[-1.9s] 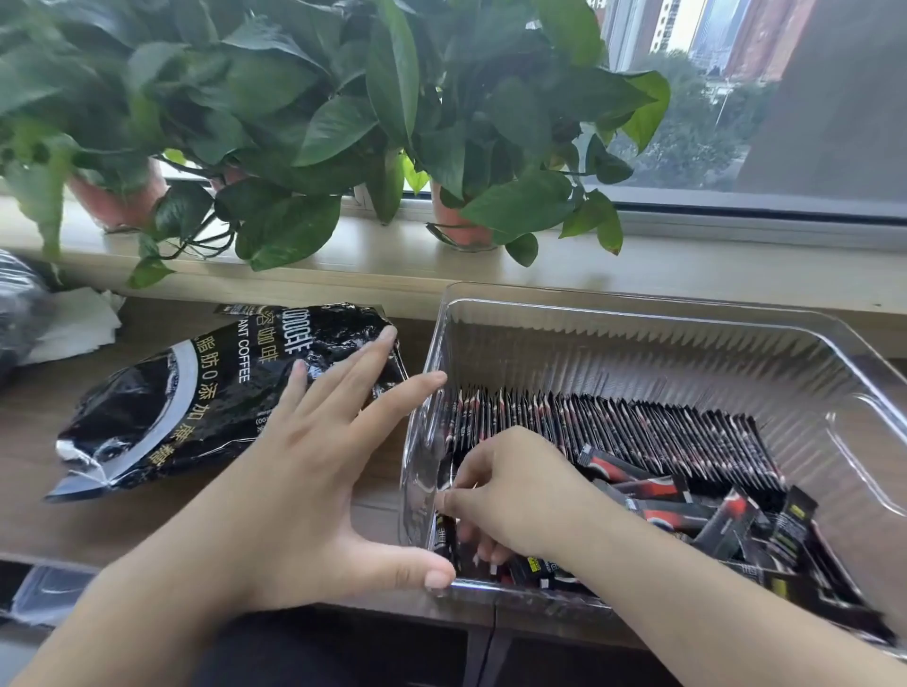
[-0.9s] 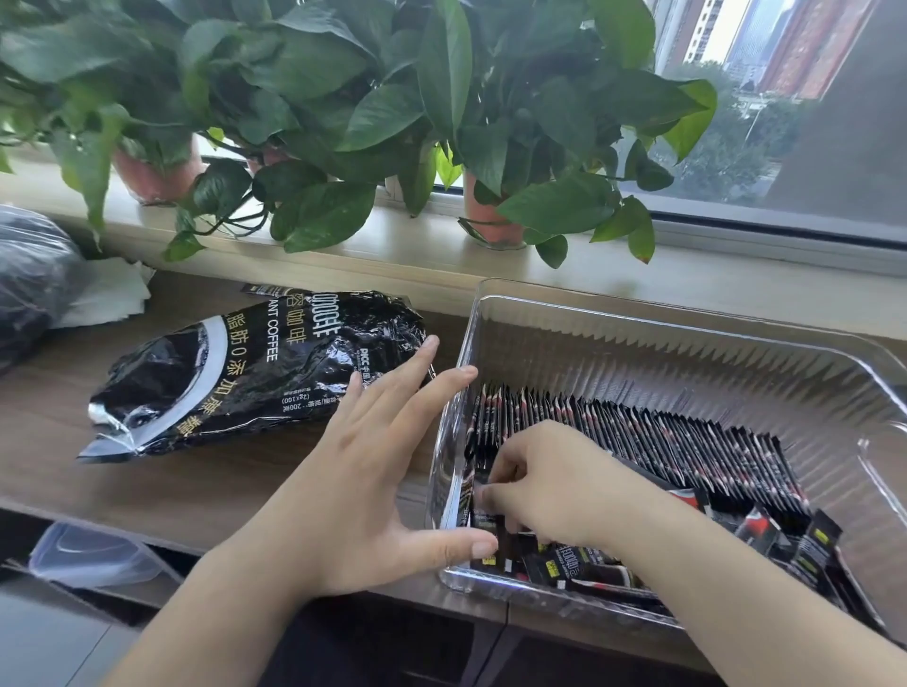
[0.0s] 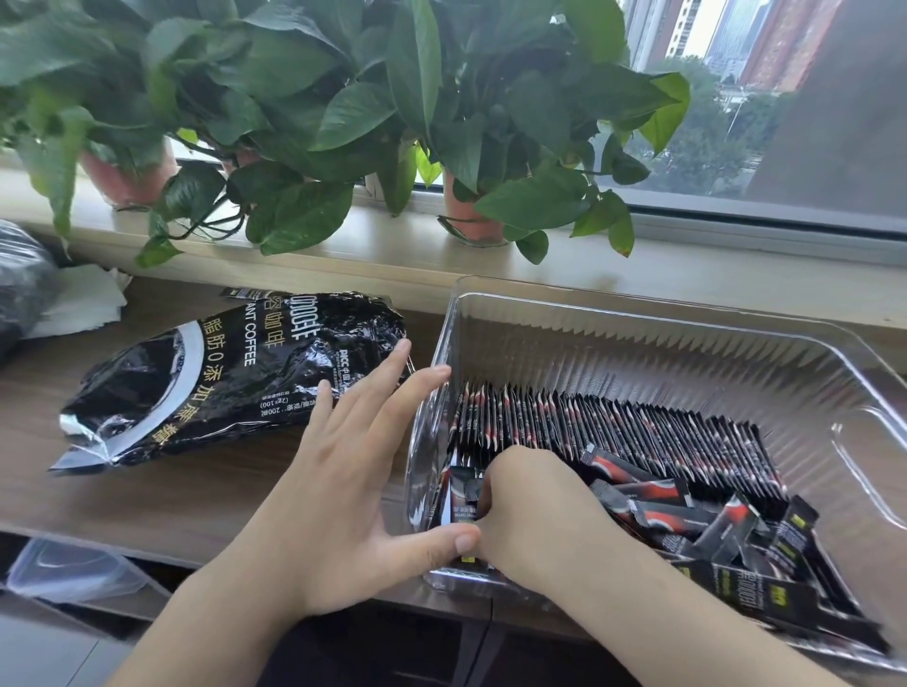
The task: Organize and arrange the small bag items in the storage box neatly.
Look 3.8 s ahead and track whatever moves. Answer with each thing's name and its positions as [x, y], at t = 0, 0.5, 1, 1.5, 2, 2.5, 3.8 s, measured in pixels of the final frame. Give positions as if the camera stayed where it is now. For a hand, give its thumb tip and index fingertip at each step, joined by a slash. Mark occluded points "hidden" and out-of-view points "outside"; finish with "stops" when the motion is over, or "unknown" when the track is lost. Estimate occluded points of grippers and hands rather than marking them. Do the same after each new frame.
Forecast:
black and red coffee sachet: hidden hidden hidden hidden [505, 488] [488, 499] hidden
left hand: [486, 530]/[450, 358] [486, 530]/[454, 356] [487, 532]/[453, 359] [461, 615]/[453, 359] [456, 604]/[451, 361] stops
right hand: [467, 523]/[497, 525] [454, 512]/[479, 503] [441, 501]/[453, 511] [449, 507]/[456, 494] [542, 471]/[523, 442] [489, 515]/[499, 477] [501, 521]/[471, 527]

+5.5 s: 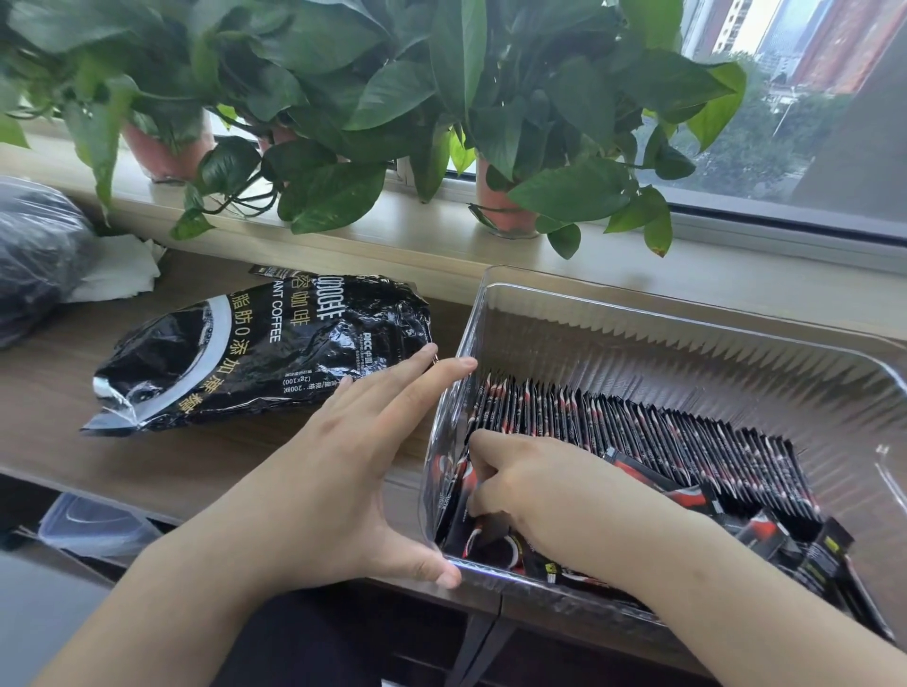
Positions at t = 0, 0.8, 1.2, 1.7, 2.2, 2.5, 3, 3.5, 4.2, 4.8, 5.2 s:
black and red coffee sachet: [509, 546] [509, 546] [509, 546] [554, 537] [537, 518] [545, 423] [471, 504] [480, 512] [480, 512] [480, 512] hidden
black and red coffee sachet: [485, 530] [460, 509] [464, 511] hidden hidden hidden hidden hidden hidden hidden hidden
black and red coffee sachet: hidden hidden hidden hidden hidden hidden hidden hidden [604, 579] [664, 423] [563, 377]
left hand: [468, 602]/[479, 355] [469, 597]/[479, 353] [469, 596]/[476, 352] [484, 480]/[476, 348] [467, 405]/[488, 341] [448, 380]/[488, 330] [445, 382]/[486, 329] [447, 384]/[482, 327] [450, 390]/[483, 339] [451, 392]/[487, 341] [447, 389]/[480, 336]
right hand: [478, 489]/[474, 469] [455, 517]/[470, 493] [499, 495]/[480, 472] [545, 534]/[522, 498] [523, 515]/[530, 514] [543, 428]/[560, 454] [466, 473]/[483, 508] [523, 469]/[517, 477] [622, 589]/[639, 569] [660, 443]/[719, 479] [567, 394]/[606, 418]

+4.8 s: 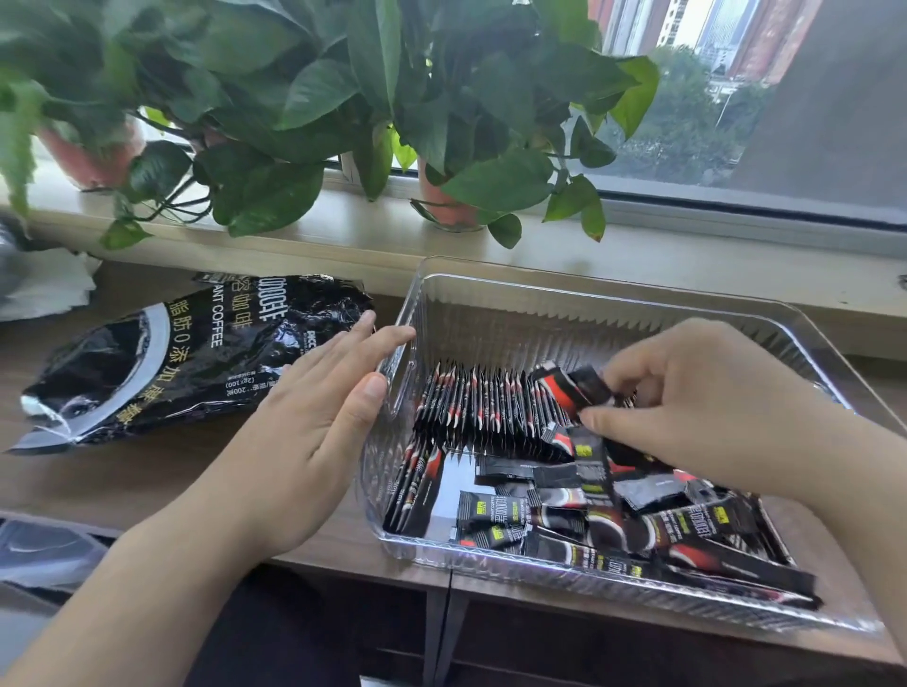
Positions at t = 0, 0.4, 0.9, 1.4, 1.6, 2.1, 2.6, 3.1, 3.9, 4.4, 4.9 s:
black and red coffee sachet: [578, 390] [492, 357] [435, 485] [426, 499] hidden hidden hidden hidden hidden hidden hidden
right hand: [578, 409]/[627, 436] [498, 373]/[535, 392] [452, 428]/[471, 445] [445, 473]/[462, 470] [417, 449]/[455, 487] [427, 449]/[450, 489] [435, 460]/[460, 406] [431, 470]/[448, 432] [466, 525]/[501, 474] [481, 513]/[505, 489] [496, 386]/[488, 362]

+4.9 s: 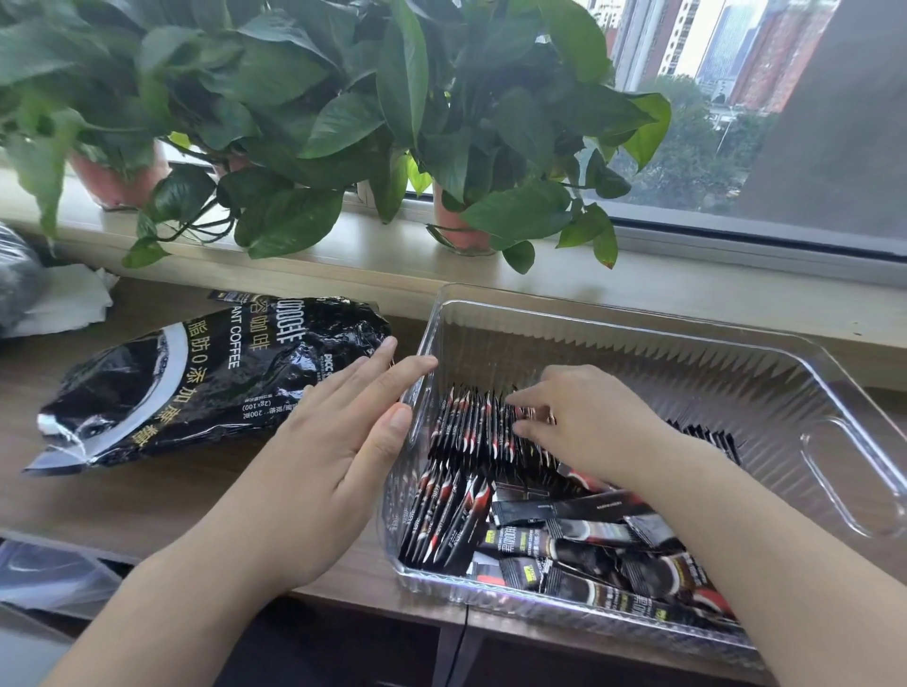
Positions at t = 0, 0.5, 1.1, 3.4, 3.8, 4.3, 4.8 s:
black and red coffee sachet: hidden hidden hidden [557, 410] [559, 416] [567, 432] [482, 514]
left hand: [400, 406]/[434, 349] [404, 408]/[434, 351] [405, 408]/[438, 353] [523, 508]/[501, 505] [486, 503]/[482, 505] [530, 484]/[487, 456] [466, 508]/[430, 394]
right hand: [512, 414]/[503, 389] [516, 429]/[520, 412] [502, 479]/[515, 408] [536, 415]/[563, 448] [546, 430]/[586, 464] [545, 439]/[588, 475] [477, 479]/[499, 509]

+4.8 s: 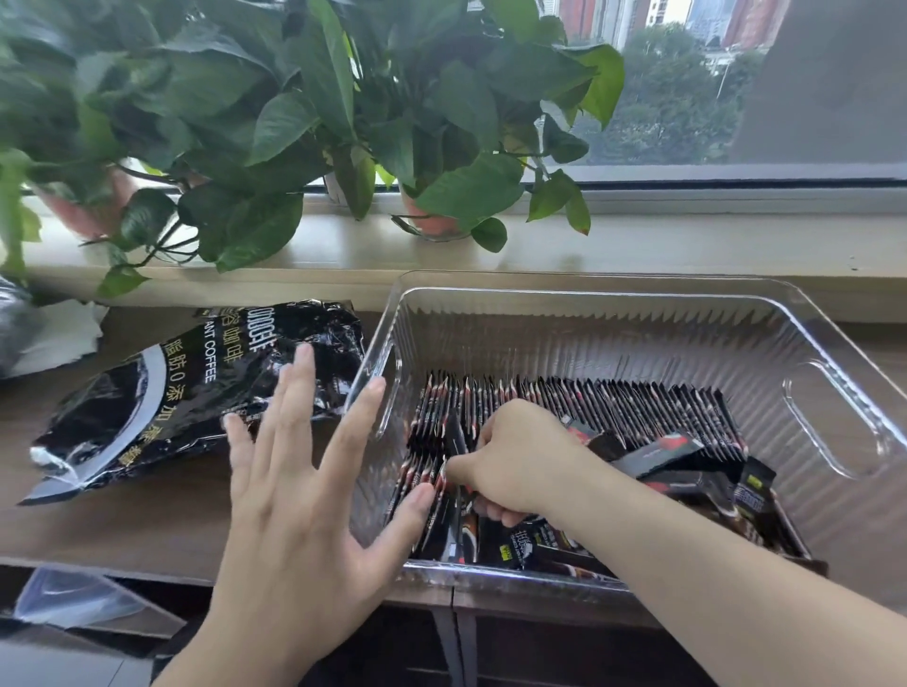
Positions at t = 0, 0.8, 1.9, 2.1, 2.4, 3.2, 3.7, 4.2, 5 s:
black and red coffee sachet: [458, 496] [447, 464] hidden hidden hidden hidden hidden hidden hidden
left hand: [425, 492]/[381, 383] [466, 568]/[393, 447] [452, 528]/[388, 409] [454, 526]/[389, 424] [454, 525]/[386, 423] [445, 528]/[394, 428] [524, 464]/[533, 440] [508, 427]/[500, 395] [472, 416]/[495, 372]
right hand: [450, 462]/[473, 489] [426, 459]/[470, 486] [434, 473]/[483, 506] [453, 474]/[483, 503] [450, 477]/[474, 506] [548, 446]/[532, 438] [652, 464]/[639, 429] [667, 478]/[629, 419] [660, 474]/[636, 469]

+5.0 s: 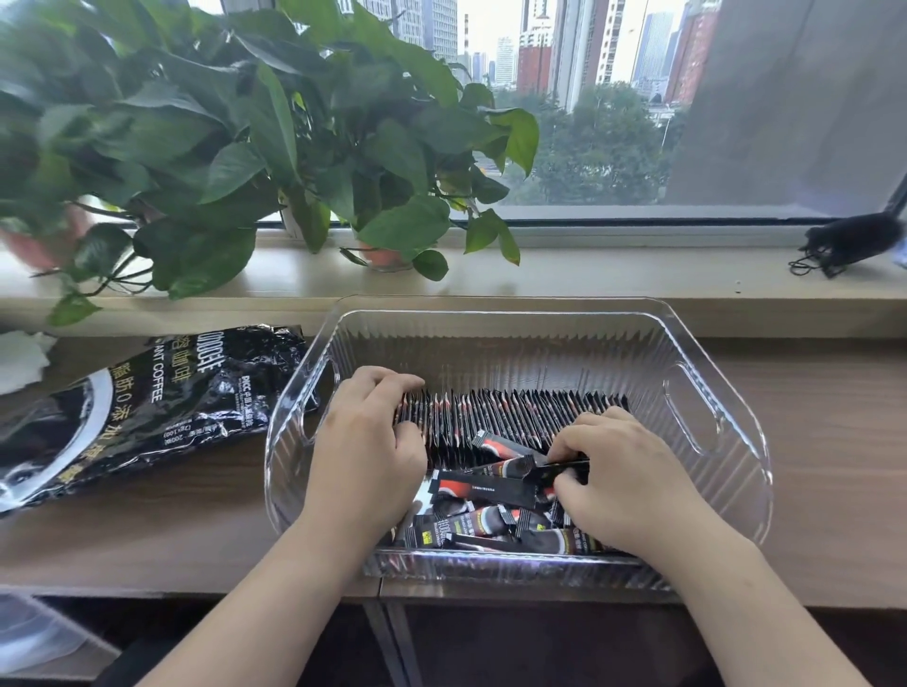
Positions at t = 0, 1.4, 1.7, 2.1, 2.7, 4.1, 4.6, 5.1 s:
black and red coffee sachet: [564, 466] [564, 437] [564, 415] [490, 426] [497, 432] [455, 384] [459, 379] [450, 390]
black and red coffee sachet: hidden [479, 459] [473, 404] [474, 422] [486, 434] [449, 387] [455, 379] [444, 390]
black and red coffee sachet: [485, 489] [485, 489] [485, 489] hidden hidden [511, 402] [470, 384] [455, 390]
left hand: [398, 419]/[419, 380] [470, 468]/[461, 469] [459, 429]/[459, 424] [475, 430]/[471, 434] [505, 466]/[487, 444] [463, 412]/[448, 402] [473, 422]/[459, 411] [468, 421]/[445, 409]
right hand: [563, 464]/[544, 463] [567, 450]/[555, 437] [562, 436]/[561, 429] [498, 415]/[502, 424] [506, 429]/[516, 423] [508, 394]/[503, 394] [481, 395]/[483, 392] [489, 410]/[485, 408]

